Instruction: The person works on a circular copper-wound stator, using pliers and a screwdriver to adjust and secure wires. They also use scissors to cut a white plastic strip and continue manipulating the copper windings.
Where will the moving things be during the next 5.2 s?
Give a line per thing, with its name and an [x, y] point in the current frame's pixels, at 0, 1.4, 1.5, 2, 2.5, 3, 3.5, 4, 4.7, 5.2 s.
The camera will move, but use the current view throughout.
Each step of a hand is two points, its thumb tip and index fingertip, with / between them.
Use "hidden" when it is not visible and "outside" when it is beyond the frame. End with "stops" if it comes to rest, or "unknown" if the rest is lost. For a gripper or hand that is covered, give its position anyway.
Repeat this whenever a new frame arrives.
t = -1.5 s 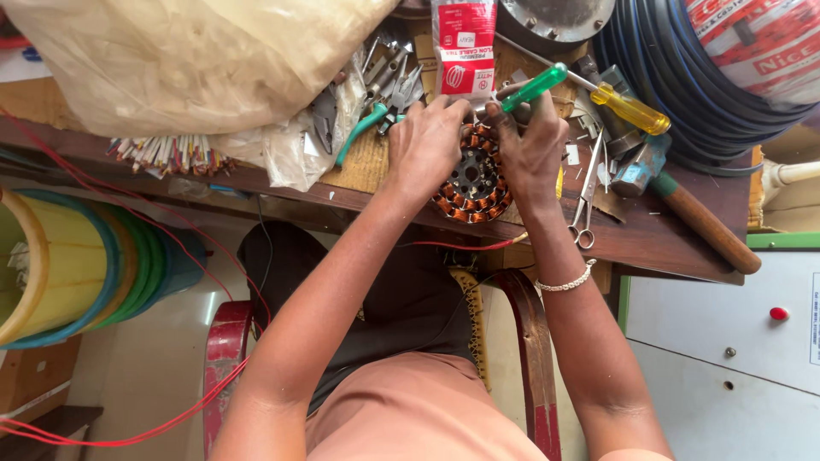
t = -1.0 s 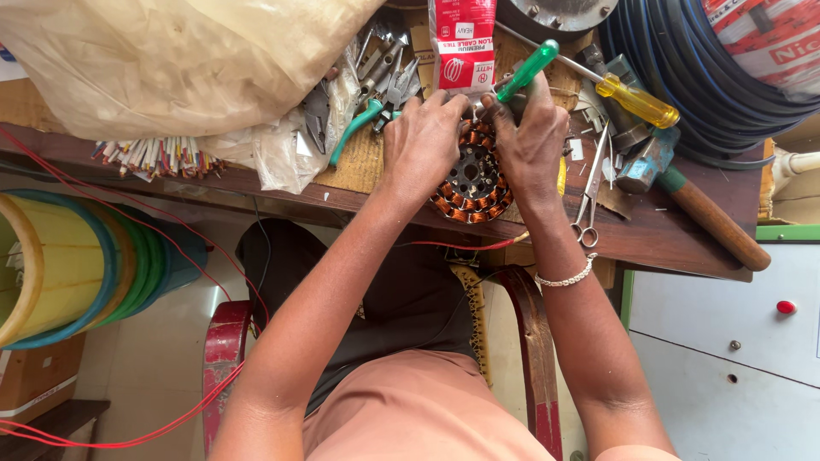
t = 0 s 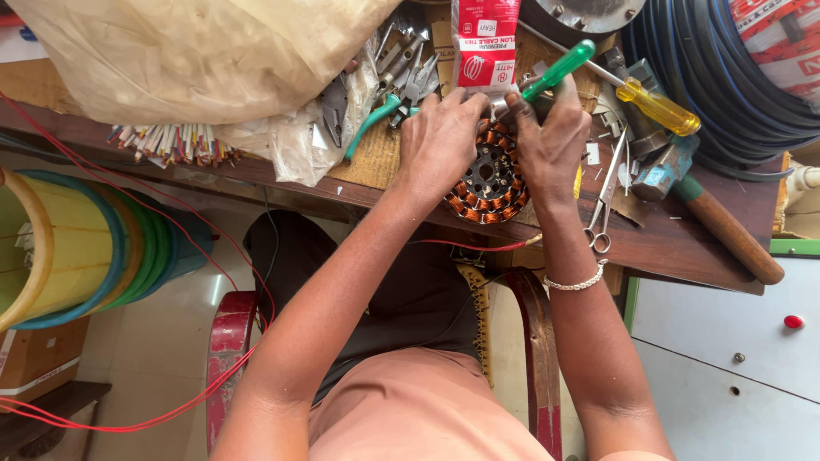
circular copper-wound stator: [486, 172] [516, 219] [517, 215] [510, 178] [544, 176] [465, 209] [510, 248] [531, 221] [529, 193] [527, 195]
green-handled screwdriver: [553, 74] [651, 134] stops
left hand: [472, 124]/[475, 108] [523, 292]/[565, 192] [524, 285]/[572, 189] [521, 248]/[562, 140] [576, 227]/[556, 87] [384, 182]/[500, 155] [433, 255]/[496, 202] [435, 311]/[418, 230] [507, 224]/[497, 196] [557, 203]/[544, 188]
right hand: [509, 88]/[529, 87] [653, 174]/[669, 167] [677, 168]/[680, 166] [687, 162]/[689, 157] [695, 162]/[690, 167] [612, 341]/[615, 248] [536, 392]/[503, 225] [537, 303]/[534, 194] [581, 259]/[587, 173] [675, 260]/[690, 230]

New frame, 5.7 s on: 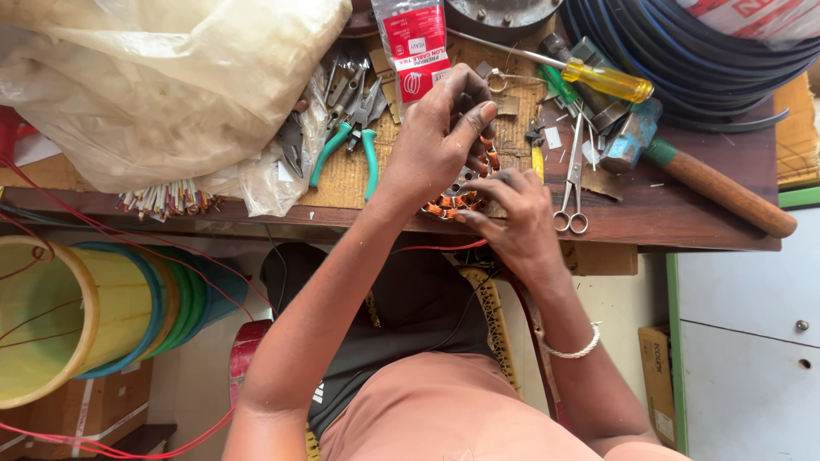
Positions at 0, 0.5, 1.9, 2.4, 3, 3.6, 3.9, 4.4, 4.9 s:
left hand: [492, 104]/[482, 107] [437, 112]/[416, 52] [457, 169]/[451, 179] [483, 225]/[488, 192] [490, 206]/[483, 155] [485, 209]/[481, 174] [489, 208]/[480, 176] [490, 207]/[480, 178] [489, 200]/[478, 187]
right hand: [463, 217]/[469, 187] [503, 195]/[502, 193] [496, 193]/[501, 184] [580, 198]/[573, 206] [531, 185]/[535, 194] [526, 183]/[525, 193] stops

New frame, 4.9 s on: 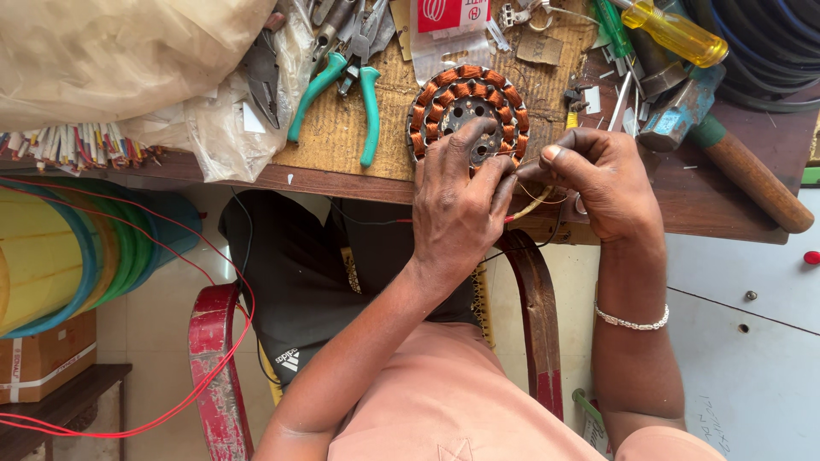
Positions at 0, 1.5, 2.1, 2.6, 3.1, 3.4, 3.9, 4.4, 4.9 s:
right hand: [550, 154]/[546, 162] [558, 149]/[553, 159] [561, 146]/[558, 160] [561, 148]/[556, 159] [549, 154]/[544, 162] [547, 157]/[540, 166] [542, 235]/[551, 200] [550, 228]/[561, 204] [548, 262]/[526, 210]

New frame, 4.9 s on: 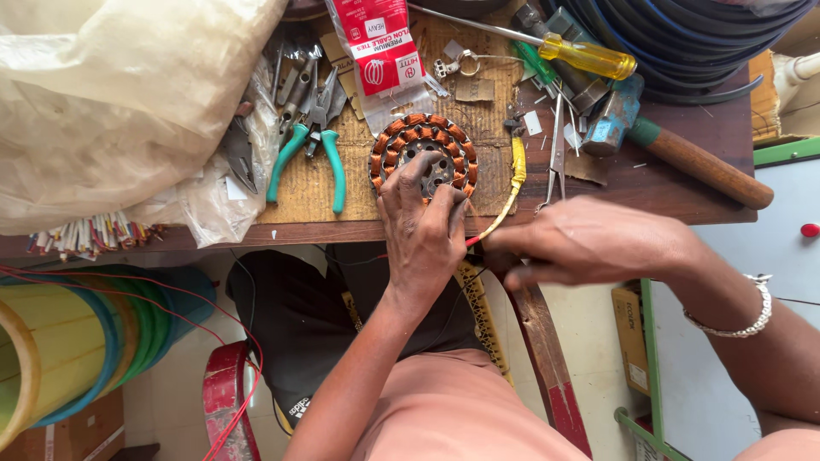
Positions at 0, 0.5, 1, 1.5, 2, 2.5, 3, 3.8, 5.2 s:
left hand: [465, 207]/[457, 201] [467, 207]/[462, 198] [461, 203]/[470, 183] [464, 201]/[463, 195] [466, 202]/[466, 198] [481, 217]/[483, 207] [476, 211]/[474, 199] [472, 209]/[473, 195] [445, 236]/[413, 167]
right hand: [511, 271]/[486, 227] [510, 303]/[468, 229] [495, 251]/[467, 193] [499, 240]/[478, 149] [502, 205]/[482, 130] [519, 226]/[520, 214] [512, 234]/[522, 194] [513, 221]/[513, 171] [581, 217]/[578, 211]

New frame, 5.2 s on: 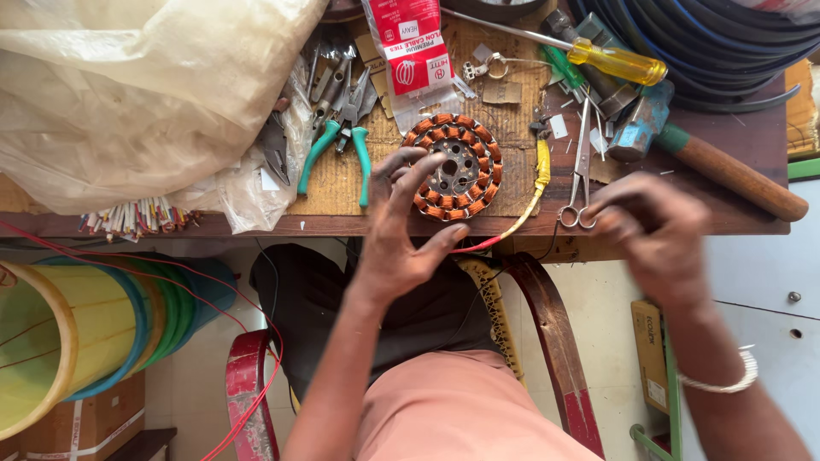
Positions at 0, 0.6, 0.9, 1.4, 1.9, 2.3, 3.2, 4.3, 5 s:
left hand: [467, 228]/[439, 159] [454, 141]/[466, 139] [470, 141]/[471, 120] [443, 234]/[487, 150] [468, 223]/[489, 157] [413, 158]/[417, 129] [502, 222]/[497, 206] [453, 171]/[442, 169] [519, 252]/[539, 228]
right hand: [602, 215]/[601, 210] [548, 267]/[546, 262] [540, 253]/[533, 254] [563, 244]/[556, 245] [584, 236]/[577, 235] [583, 231]/[576, 232] [533, 226]/[525, 208] [604, 226]/[592, 228] [542, 250]/[534, 243]

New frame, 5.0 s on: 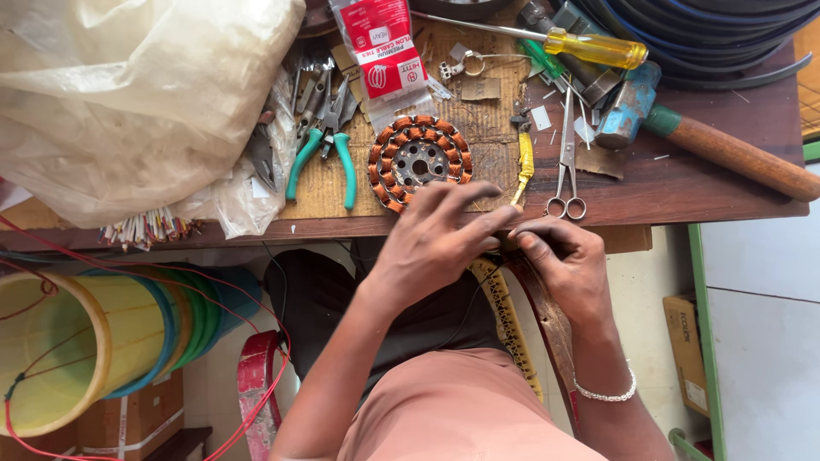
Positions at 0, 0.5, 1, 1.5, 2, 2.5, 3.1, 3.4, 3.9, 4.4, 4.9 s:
left hand: [492, 242]/[508, 215] [430, 206]/[425, 199] [473, 202]/[467, 186] [477, 239]/[469, 216] [468, 223]/[464, 216] [471, 193]/[450, 165] [466, 195]/[443, 171] [467, 196]/[450, 170] [469, 198]/[463, 176] stops
right hand: [523, 238]/[516, 233] [549, 229]/[553, 222] [529, 247]/[539, 243] [515, 228]/[532, 226] [510, 243]/[522, 237] [508, 219]/[528, 222] [485, 211]/[500, 207] [480, 210]/[493, 204] [485, 221]/[494, 215] stops

